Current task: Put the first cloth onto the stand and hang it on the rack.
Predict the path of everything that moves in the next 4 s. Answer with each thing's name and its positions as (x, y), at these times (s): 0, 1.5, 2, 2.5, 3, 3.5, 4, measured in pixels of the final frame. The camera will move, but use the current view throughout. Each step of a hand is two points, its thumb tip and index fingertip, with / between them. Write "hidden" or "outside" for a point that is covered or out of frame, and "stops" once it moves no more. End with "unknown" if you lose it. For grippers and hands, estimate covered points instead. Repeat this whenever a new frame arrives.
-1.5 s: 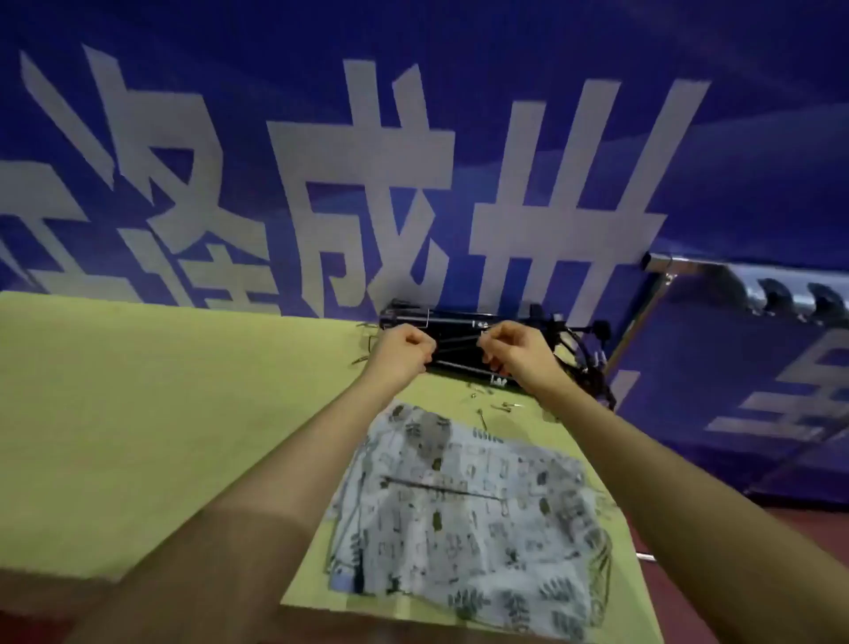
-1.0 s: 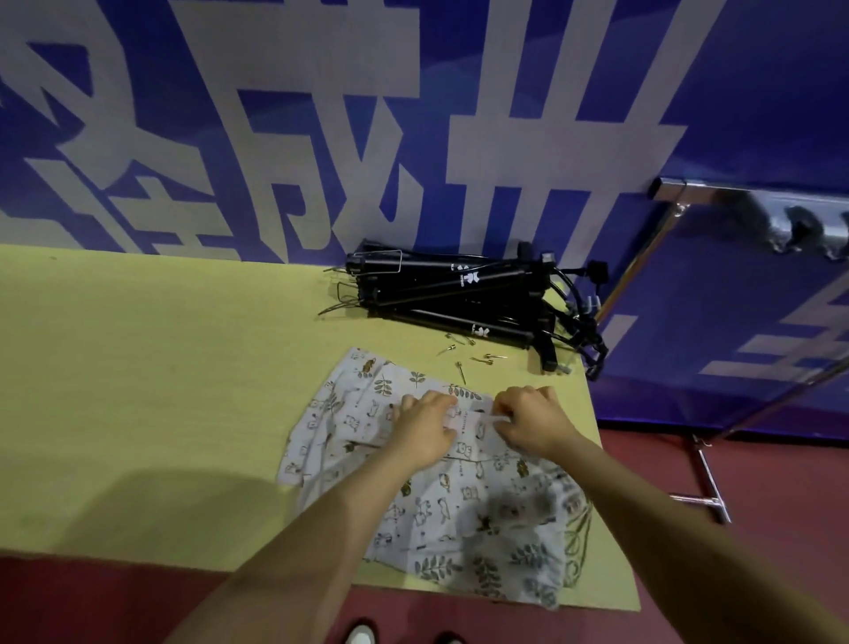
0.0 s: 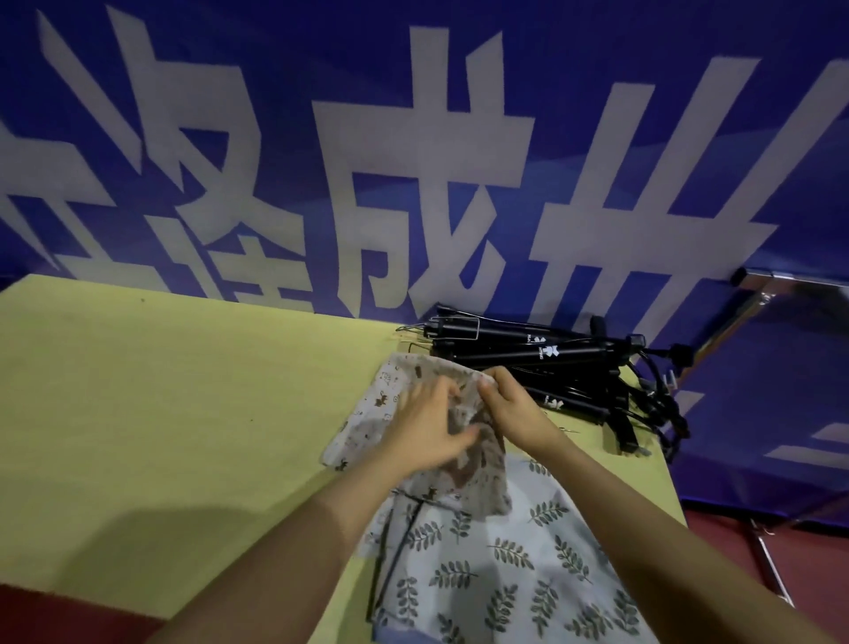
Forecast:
animal-print drawstring bag: (418, 432) (436, 415) (434, 411) (426, 414) (437, 417) (456, 427) (457, 443)
black hand pump: (533, 353) (533, 353) (533, 353) (533, 353) (529, 352) (543, 327) (571, 345)
left hand: (477, 421)/(458, 391) (478, 425)/(498, 378) (471, 418)/(494, 367) (459, 396)/(468, 361) (454, 369)/(456, 353) (455, 369)/(460, 347) (451, 384)/(456, 345)
right hand: (476, 375)/(472, 386) (545, 437)/(547, 448) (521, 406)/(525, 408) (509, 368)/(507, 367) (525, 363)/(513, 339) (524, 339)/(531, 302) (561, 360)/(566, 322)

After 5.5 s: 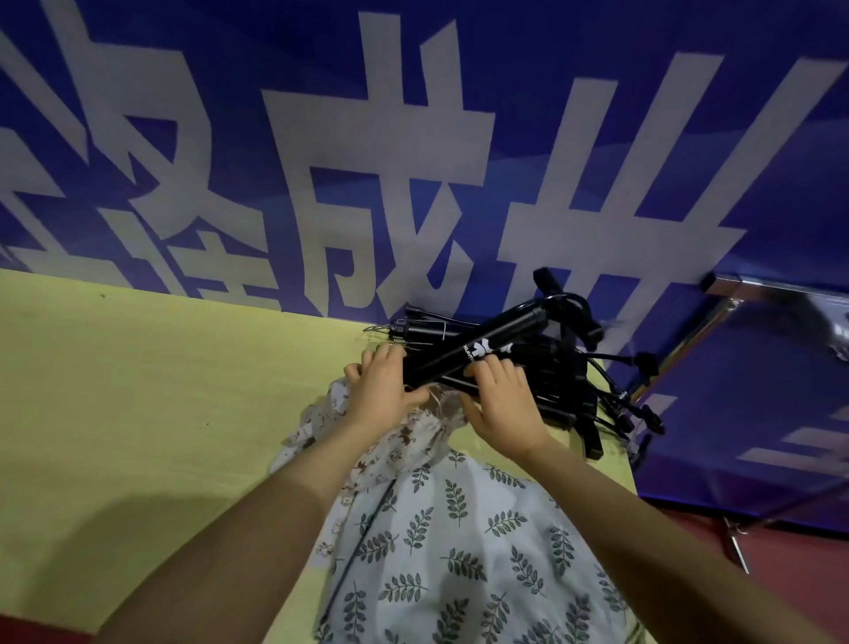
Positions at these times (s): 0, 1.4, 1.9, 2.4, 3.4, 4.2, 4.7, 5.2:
animal-print drawstring bag: (385, 445) (383, 419) (368, 415) (361, 405) (347, 402) (474, 384) (779, 535) (755, 542)
black hand pump: (471, 348) (357, 318) (367, 321) (355, 342) (363, 300) (528, 261) (843, 429) (839, 525)
left hand: (428, 381)/(407, 353) (371, 342)/(338, 295) (373, 340)/(367, 287) (396, 285)/(361, 287) (375, 271)/(355, 266) (618, 195)/(491, 179) outside/(801, 354) outside
right hand: (461, 390)/(469, 371) (417, 307)/(411, 321) (411, 234)/(411, 225) (384, 182)/(401, 233) (390, 77)/(395, 139) outside outside outside

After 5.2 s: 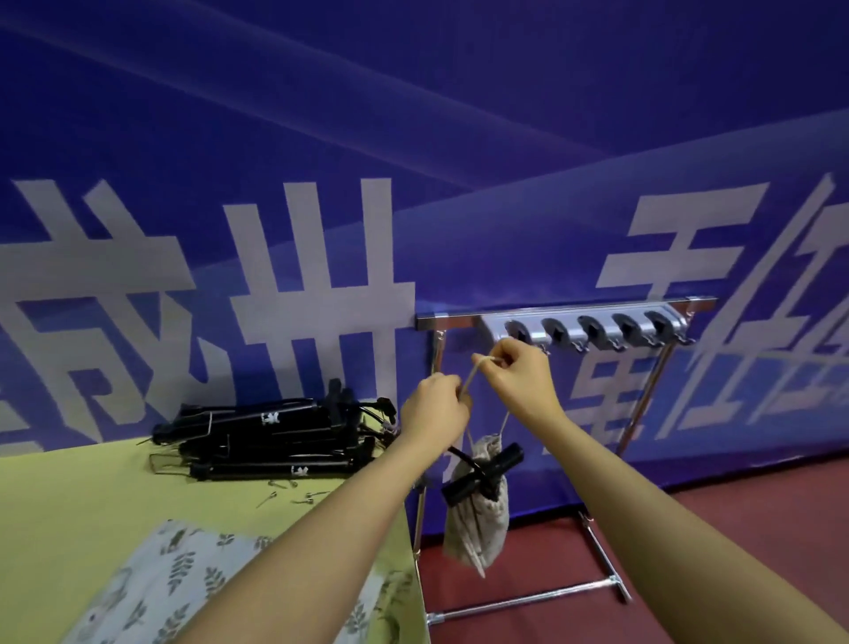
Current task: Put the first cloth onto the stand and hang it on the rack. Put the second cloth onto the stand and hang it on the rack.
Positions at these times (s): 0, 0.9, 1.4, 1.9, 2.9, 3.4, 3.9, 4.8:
animal-print drawstring bag: (475, 518) (489, 462) (480, 457) stops
black hand pump: (480, 478) (491, 438) stops
leaf-print drawstring bag: (186, 584) (186, 584) (186, 584) (186, 584) outside outside outside (205, 575)
left hand: (464, 388)/(457, 403) (494, 366)/(500, 373) (461, 395)/(469, 396) (322, 490)/(326, 494) (274, 519)/(278, 522) (295, 514)/(271, 500) (256, 569)/(270, 517) (168, 498)/(173, 453)
right hand: (475, 353)/(502, 371) (519, 358)/(514, 364) (498, 384)/(494, 390) (378, 478)/(367, 485) (319, 538)/(300, 513) (284, 493)/(295, 493) (292, 498)/(283, 496) (273, 484)/(266, 474)

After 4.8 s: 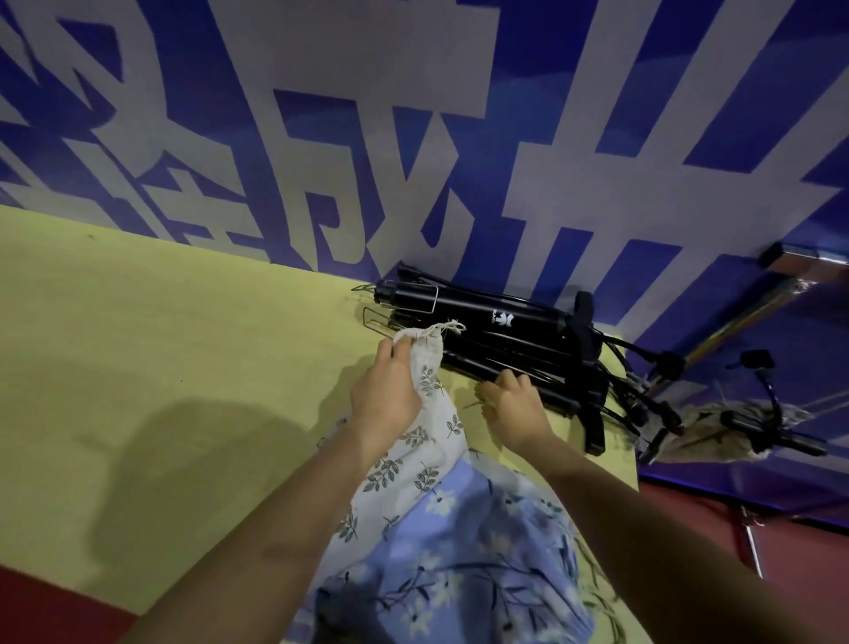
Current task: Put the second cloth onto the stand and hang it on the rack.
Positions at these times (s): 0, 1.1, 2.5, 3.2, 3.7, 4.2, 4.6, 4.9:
leaf-print drawstring bag: (405, 451) (377, 459) (350, 387) (383, 403) (378, 396) (367, 405) (360, 420) (345, 439)
black hand pump: (488, 313) (488, 313) (488, 313) (489, 312) (488, 306) (502, 270) (508, 317) (483, 370)
left hand: (399, 383)/(406, 332) (420, 392)/(419, 281) (303, 293)/(324, 188) (375, 328)/(385, 276) (371, 318)/(384, 277) (375, 328)/(379, 268) (385, 354)/(381, 271) (358, 355)/(371, 258)
right hand: (490, 396)/(479, 378) (430, 365)/(428, 368) (412, 292)/(397, 254) (485, 325)/(494, 285) (471, 312)/(473, 282) (490, 280)/(496, 247) (496, 335)/(504, 294) (485, 386)/(479, 333)

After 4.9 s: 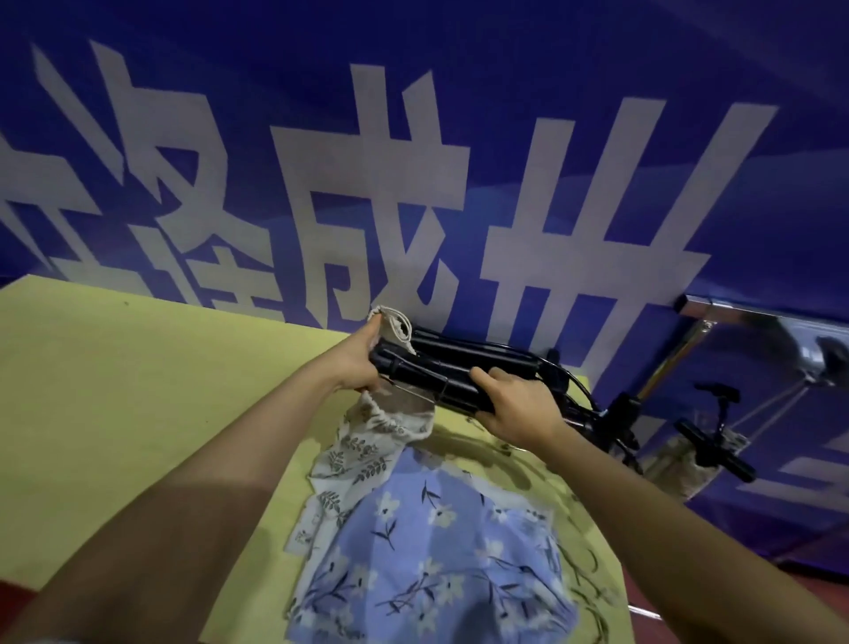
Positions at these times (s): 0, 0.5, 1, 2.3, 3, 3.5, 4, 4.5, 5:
leaf-print drawstring bag: (358, 458) (357, 461) (367, 440) (372, 438) (362, 437) (360, 431) (363, 404) (364, 401) (384, 417)
black hand pump: (471, 390) (474, 368) (443, 308) (402, 309) (388, 334) (376, 336) (364, 308) (379, 266) (408, 285)
left hand: (374, 379)/(383, 307) (415, 405)/(422, 339) (409, 354)/(398, 338) (386, 375)/(368, 331) (366, 342)/(334, 271) (379, 293)/(367, 283) (371, 289)/(364, 278) (407, 265)/(366, 252) (392, 261)/(382, 262)
right hand: (473, 403)/(467, 362) (480, 394)/(467, 371) (438, 356)/(451, 350) (401, 305)/(402, 289) (378, 353)/(394, 337) (412, 356)/(397, 332) (423, 219)/(426, 250) (358, 174)/(391, 203) (366, 124)/(412, 147)

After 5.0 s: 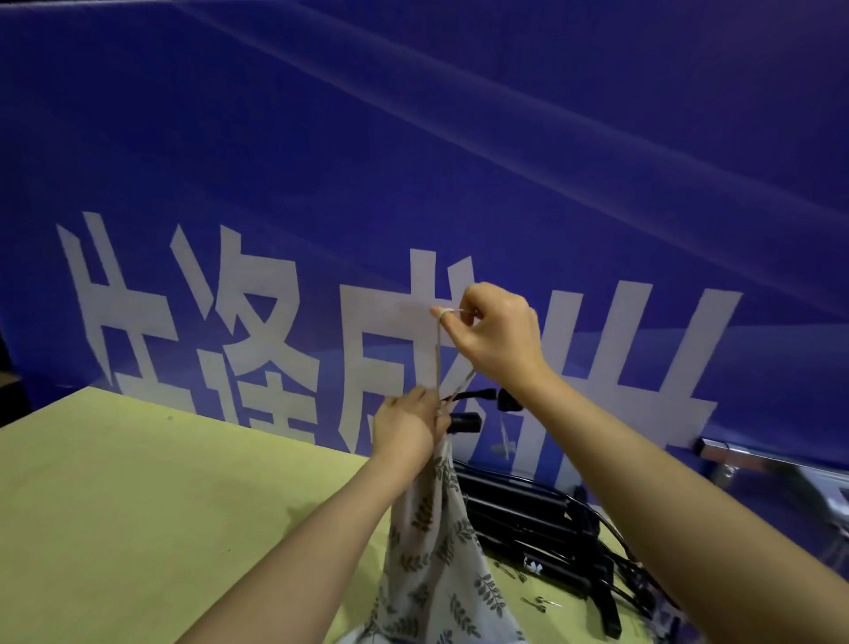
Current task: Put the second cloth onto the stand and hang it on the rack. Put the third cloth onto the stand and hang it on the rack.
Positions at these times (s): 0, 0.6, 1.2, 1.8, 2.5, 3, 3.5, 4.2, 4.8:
leaf-print drawstring bag: (438, 551) (452, 535) (664, 577) outside outside outside stops
black hand pump: (454, 422) (453, 396) (638, 411) outside outside outside outside stops
left hand: (439, 400)/(429, 399) (460, 399)/(430, 384) (725, 437)/(654, 430) outside outside outside outside (601, 634)/(602, 634) outside
right hand: (436, 306)/(469, 323) (528, 272)/(542, 322) outside outside outside outside outside outside outside

